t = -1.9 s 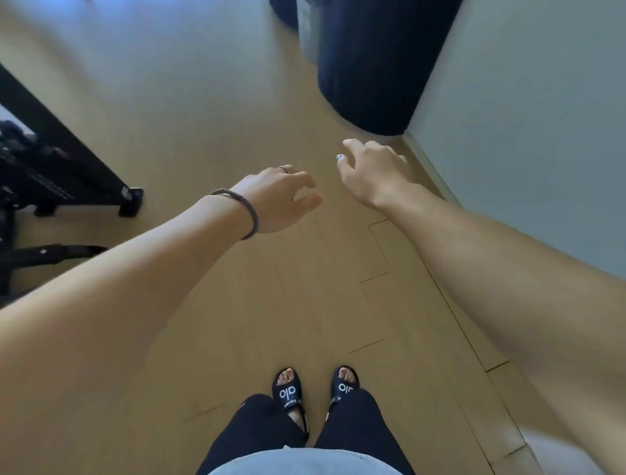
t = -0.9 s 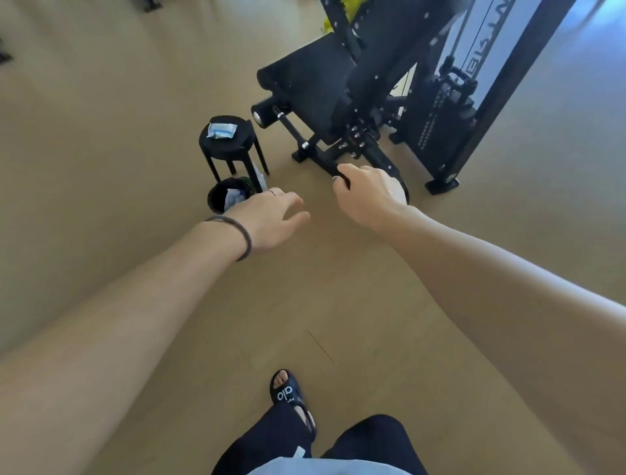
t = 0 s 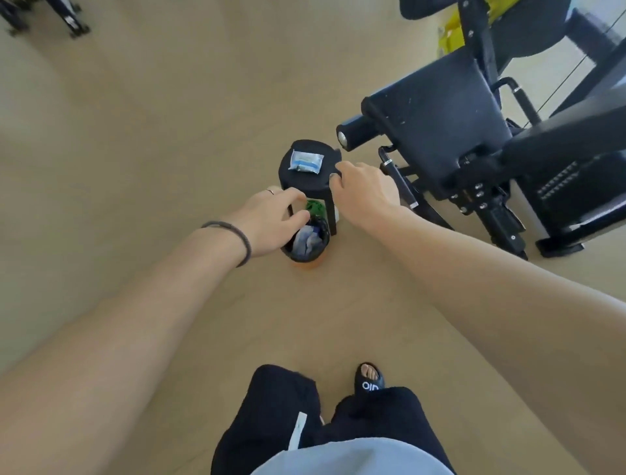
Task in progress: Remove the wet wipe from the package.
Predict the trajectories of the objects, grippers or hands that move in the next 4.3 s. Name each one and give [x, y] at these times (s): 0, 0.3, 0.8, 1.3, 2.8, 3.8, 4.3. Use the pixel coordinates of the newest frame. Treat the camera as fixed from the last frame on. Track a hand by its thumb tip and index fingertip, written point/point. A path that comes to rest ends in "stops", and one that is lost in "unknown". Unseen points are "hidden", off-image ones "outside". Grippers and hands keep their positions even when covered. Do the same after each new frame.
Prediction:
left hand: [306, 210]/[306, 196] [268, 147]/[272, 140] [280, 125]/[282, 124] [304, 156]/[303, 152] [310, 157]/[307, 161] [299, 151]/[304, 156] [305, 156]/[301, 155]
right hand: [338, 171]/[341, 173] [300, 132]/[306, 134] [308, 122]/[313, 123] [316, 159]/[318, 157] [312, 161]/[311, 164] stops

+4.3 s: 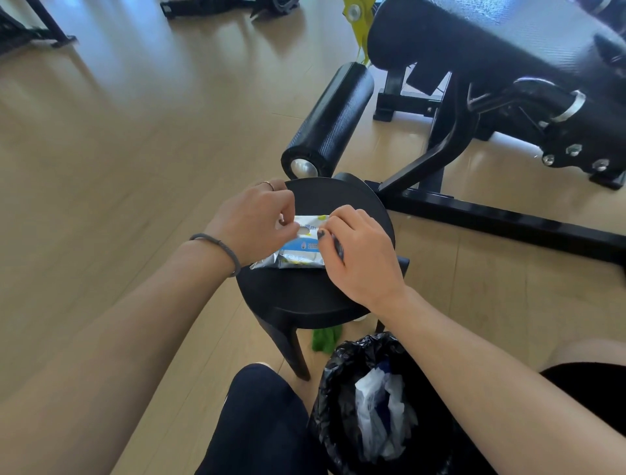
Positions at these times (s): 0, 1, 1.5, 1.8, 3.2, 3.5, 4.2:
white wet wipe: hidden hidden hidden hidden [308, 216] [317, 203] [265, 170]
left hand: [296, 221]/[286, 224] [313, 217]/[308, 215] [305, 228]/[300, 226] [305, 220]/[301, 218] [300, 215]/[292, 207] [305, 204]/[297, 214] [273, 166]/[261, 177]

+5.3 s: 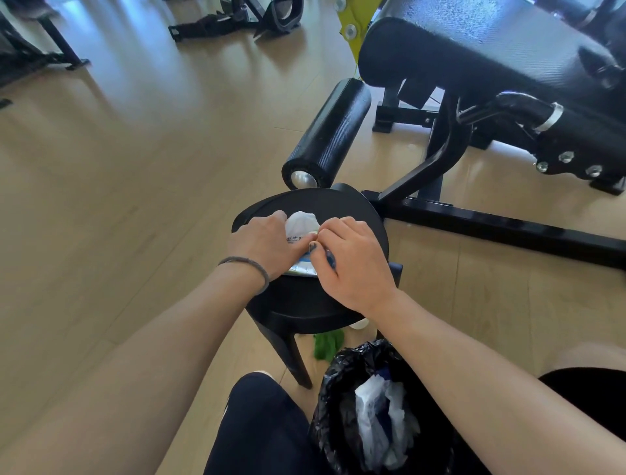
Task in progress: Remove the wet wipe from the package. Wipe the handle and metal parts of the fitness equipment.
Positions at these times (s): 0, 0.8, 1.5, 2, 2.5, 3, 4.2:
white wet wipe: [300, 225] outside hidden hidden hidden hidden hidden
left hand: [311, 232]/[282, 236] outside unknown
right hand: [316, 242]/[317, 247] outside unknown

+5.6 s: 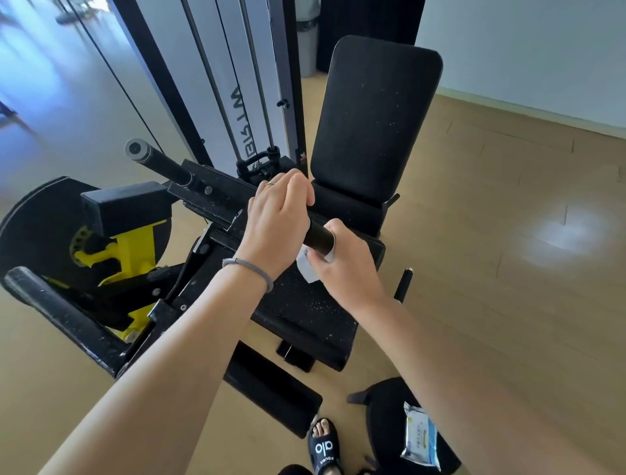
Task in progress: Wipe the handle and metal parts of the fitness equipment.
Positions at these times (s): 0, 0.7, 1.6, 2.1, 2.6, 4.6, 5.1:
white wet wipe: [310, 264] [362, 254] [352, 265] [333, 264] [336, 235] hidden [318, 269]
left hand: [293, 187]/[304, 205] [291, 188]/[304, 208] [301, 265]/[308, 262] [325, 281]/[338, 260] [326, 249]/[339, 221] unknown
right hand: [306, 249]/[317, 243] [334, 317]/[359, 256] [319, 324]/[342, 270] [330, 307]/[329, 260] [368, 234]/[354, 232] [377, 235]/[371, 222] [376, 236]/[366, 226]

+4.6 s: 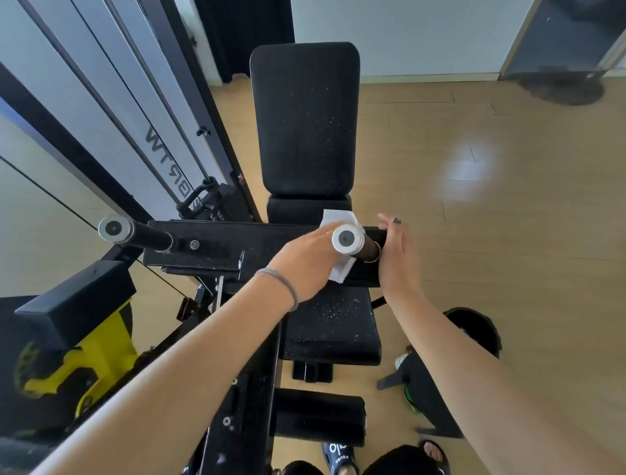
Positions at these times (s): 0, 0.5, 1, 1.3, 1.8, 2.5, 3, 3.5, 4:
white wet wipe: hidden [356, 277] [354, 279] [343, 283] [353, 275] [321, 284] [356, 291] [347, 285] [348, 262]

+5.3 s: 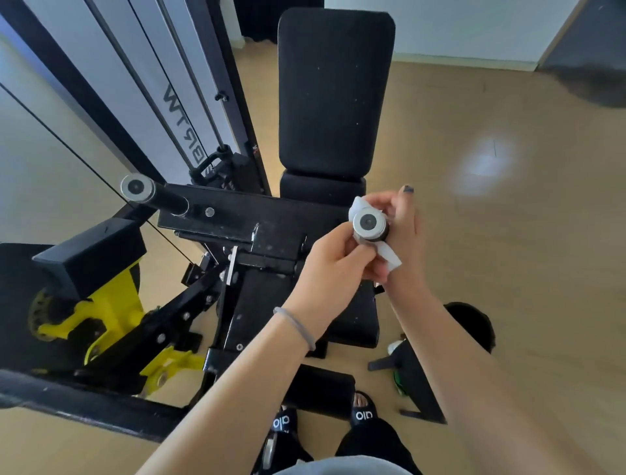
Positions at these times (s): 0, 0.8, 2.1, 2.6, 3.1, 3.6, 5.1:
white wet wipe: [378, 242] [296, 210] [285, 265] [300, 271] [290, 267] [323, 279] [256, 204]
left hand: [362, 251]/[382, 242] [282, 222]/[283, 201] [267, 265]/[276, 266] [272, 275]/[282, 275] [263, 267]/[265, 268] [305, 265]/[305, 265] [246, 219]/[264, 205]
right hand: [400, 189]/[360, 209] [369, 185]/[353, 179] [324, 212]/[333, 198] [323, 214]/[334, 200] [322, 215]/[334, 199] [344, 203]/[329, 196] [330, 208]/[325, 201]

